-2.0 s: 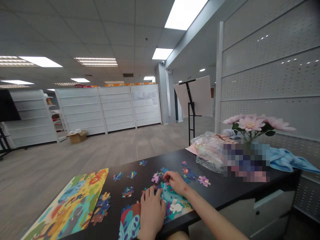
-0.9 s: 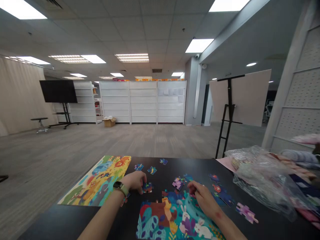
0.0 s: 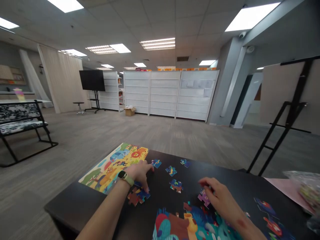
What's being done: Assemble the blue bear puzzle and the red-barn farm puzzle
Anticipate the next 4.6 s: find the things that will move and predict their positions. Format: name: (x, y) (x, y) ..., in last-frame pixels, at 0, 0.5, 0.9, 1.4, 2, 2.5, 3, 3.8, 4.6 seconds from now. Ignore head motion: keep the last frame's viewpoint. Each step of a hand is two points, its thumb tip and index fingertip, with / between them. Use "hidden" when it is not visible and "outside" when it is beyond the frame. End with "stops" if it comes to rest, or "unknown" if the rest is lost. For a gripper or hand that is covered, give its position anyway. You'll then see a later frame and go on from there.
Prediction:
brown bear-head puzzle piece: (134, 199) (136, 197) (141, 201) (189, 188) (183, 195) (183, 204) (188, 200) (179, 206) (183, 207)
dark blue puzzle piece with yellow tab: (143, 193) (157, 183) (157, 183) (157, 183) (157, 183) (157, 183) hidden hidden hidden
left hand: (147, 194)/(154, 173) (135, 207)/(136, 192) (134, 210)/(141, 197) (189, 194)/(188, 188) (186, 188)/(184, 184) (192, 199)/(189, 187) (187, 205)/(187, 191) (186, 197)/(186, 191) (181, 209)/(182, 197)
right hand: (206, 187)/(199, 186) (208, 185)/(201, 184) (211, 187)/(203, 185) (209, 189)/(201, 188) (194, 192)/(187, 188) (189, 201)/(189, 196) (192, 198)/(189, 195) (190, 209)/(187, 212) (192, 200)/(188, 203)

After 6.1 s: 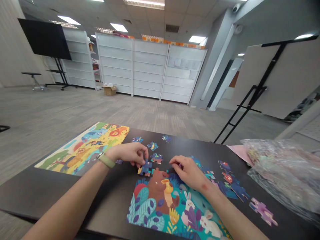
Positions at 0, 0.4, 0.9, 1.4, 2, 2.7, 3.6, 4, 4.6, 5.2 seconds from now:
dark blue puzzle piece with yellow tab: (145, 169) (133, 155) (131, 150) stops
blue puzzle piece with orange-yellow patch: (118, 161) (118, 161) (126, 159) (148, 164) (144, 160) (146, 158) stops
red fox-face puzzle piece: (227, 178) (227, 178) (227, 178) (227, 178) (227, 178) hidden (144, 176) (143, 174) (146, 175) (143, 177)
left hand: (144, 165)/(146, 161) (123, 160)/(125, 152) (127, 158)/(124, 156) (148, 159)/(149, 160) (144, 154)/(145, 156) (147, 158)/(148, 158) (142, 176)/(140, 173) (142, 178)/(142, 171) (144, 177)/(147, 178) (145, 170)/(147, 172)
right hand: (174, 164)/(170, 166) (175, 164)/(170, 166) (185, 153)/(180, 149) (189, 164)/(177, 159) (217, 166)/(213, 156) unknown

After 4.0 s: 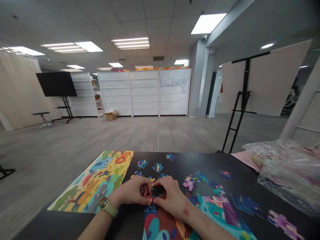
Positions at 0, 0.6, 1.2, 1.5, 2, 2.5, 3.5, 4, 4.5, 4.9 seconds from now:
blue puzzle piece with orange-yellow patch: (152, 180) (152, 180) (152, 180) (150, 173) stops
dark blue puzzle piece with red edge: (226, 175) (226, 175) (229, 175) (226, 177) (159, 178) (151, 191) (154, 191) hidden hidden hidden
blue puzzle piece with green and brown details: (163, 179) (163, 179) (163, 179) (163, 179) (163, 178) (163, 178) (165, 191) (164, 190) (169, 192) (171, 193)
left hand: (150, 205)/(150, 196) (152, 203)/(155, 203) (153, 195)/(154, 197) (149, 180)/(151, 181) (159, 184)/(157, 180) (154, 187)/(149, 184) (153, 191)/(154, 186) (154, 195)/(162, 195) (158, 201)/(165, 201) (165, 201)/(170, 203)
right hand: (155, 200)/(154, 188) (173, 175)/(167, 174) (233, 174)/(226, 168) (224, 179)/(224, 174) (163, 179)/(170, 180) (170, 173)/(168, 173) (165, 186)/(161, 184) (163, 186)/(161, 183) (169, 177)/(164, 179) (183, 158)/(179, 158)

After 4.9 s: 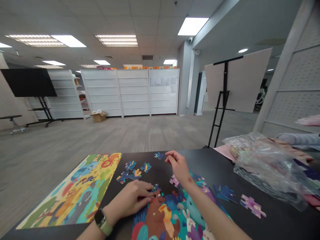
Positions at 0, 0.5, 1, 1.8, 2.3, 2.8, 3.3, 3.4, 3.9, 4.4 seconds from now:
dark blue puzzle piece with yellow tab: (123, 177) (123, 177) (123, 177) (123, 177) (123, 176) (123, 177) (130, 181) (137, 181) (153, 187) (156, 191)
blue puzzle piece with green and brown details: (155, 190) (155, 190) (155, 190) (144, 192) (144, 189) stops
left hand: (151, 200)/(156, 201) (147, 199)/(148, 202) (145, 199)/(145, 196) (134, 205)/(142, 187) (122, 179)/(126, 170) (121, 184)/(126, 169) (130, 178)/(131, 171) (137, 177)/(138, 171) (149, 186)/(154, 179) (147, 215)/(154, 187)
right hand: (168, 156)/(165, 157) (184, 149)/(182, 147) (188, 147)/(185, 147) (150, 198)/(146, 196) (151, 194)/(146, 198) (156, 183)/(146, 187) (155, 177)/(149, 178) (152, 178)/(147, 174) (160, 186)/(157, 184) (158, 187)/(156, 185)

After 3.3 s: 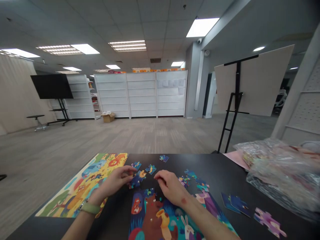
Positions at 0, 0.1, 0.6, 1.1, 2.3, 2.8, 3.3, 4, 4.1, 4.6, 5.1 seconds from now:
dark blue puzzle piece with yellow tab: (135, 181) (142, 183) (157, 190) (160, 195) (156, 190) stops
left hand: (134, 179)/(136, 172) (141, 178)/(143, 173) (153, 188)/(158, 181) (151, 218)/(159, 190) (138, 206)/(152, 185) (139, 190)/(146, 177) (137, 177)/(142, 173) (136, 170)/(138, 166) (136, 170)/(139, 165) (135, 170)/(137, 167) (142, 171)/(144, 168)
right hand: (159, 180)/(153, 181) (156, 181)/(152, 177) (164, 190)/(161, 187) (162, 190)/(160, 188) (179, 178)/(172, 171) (185, 178)/(183, 174) (184, 187)/(180, 174) (201, 151)/(195, 150) (203, 150)/(198, 148) (186, 173)/(178, 167) (188, 178)/(181, 170)

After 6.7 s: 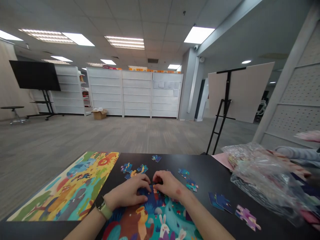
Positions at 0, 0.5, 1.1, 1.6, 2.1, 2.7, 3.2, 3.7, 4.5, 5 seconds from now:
partly assembled blue bear puzzle: (154, 219) (154, 219) (147, 219) (142, 216) stops
pink and purple puzzle piece: (170, 180) (170, 180) (170, 175) (167, 177) (168, 179) (177, 185) (175, 192) stops
blue puzzle piece with orange and green details: (155, 189) (155, 190) (152, 191) (148, 189) stops
teal puzzle piece with pink corner: (192, 186) hidden hidden hidden hidden hidden hidden (193, 185) (165, 186) (165, 188)
left hand: (147, 201)/(153, 196) (147, 217)/(151, 199) (142, 218)/(150, 193) (136, 214)/(148, 187) (132, 211)/(146, 185) (131, 210)/(146, 186) (130, 210)/(146, 186) (128, 207)/(145, 186) (133, 210)/(147, 186) (134, 210)/(147, 187)
right hand: (156, 187)/(154, 184) (177, 165)/(172, 164) (174, 178)/(166, 169) (170, 179)/(164, 170) (174, 178)/(167, 174) (177, 186)/(175, 180) (176, 190)/(173, 186) (195, 182)/(190, 178) (167, 185)/(166, 182) (167, 186)/(165, 184)

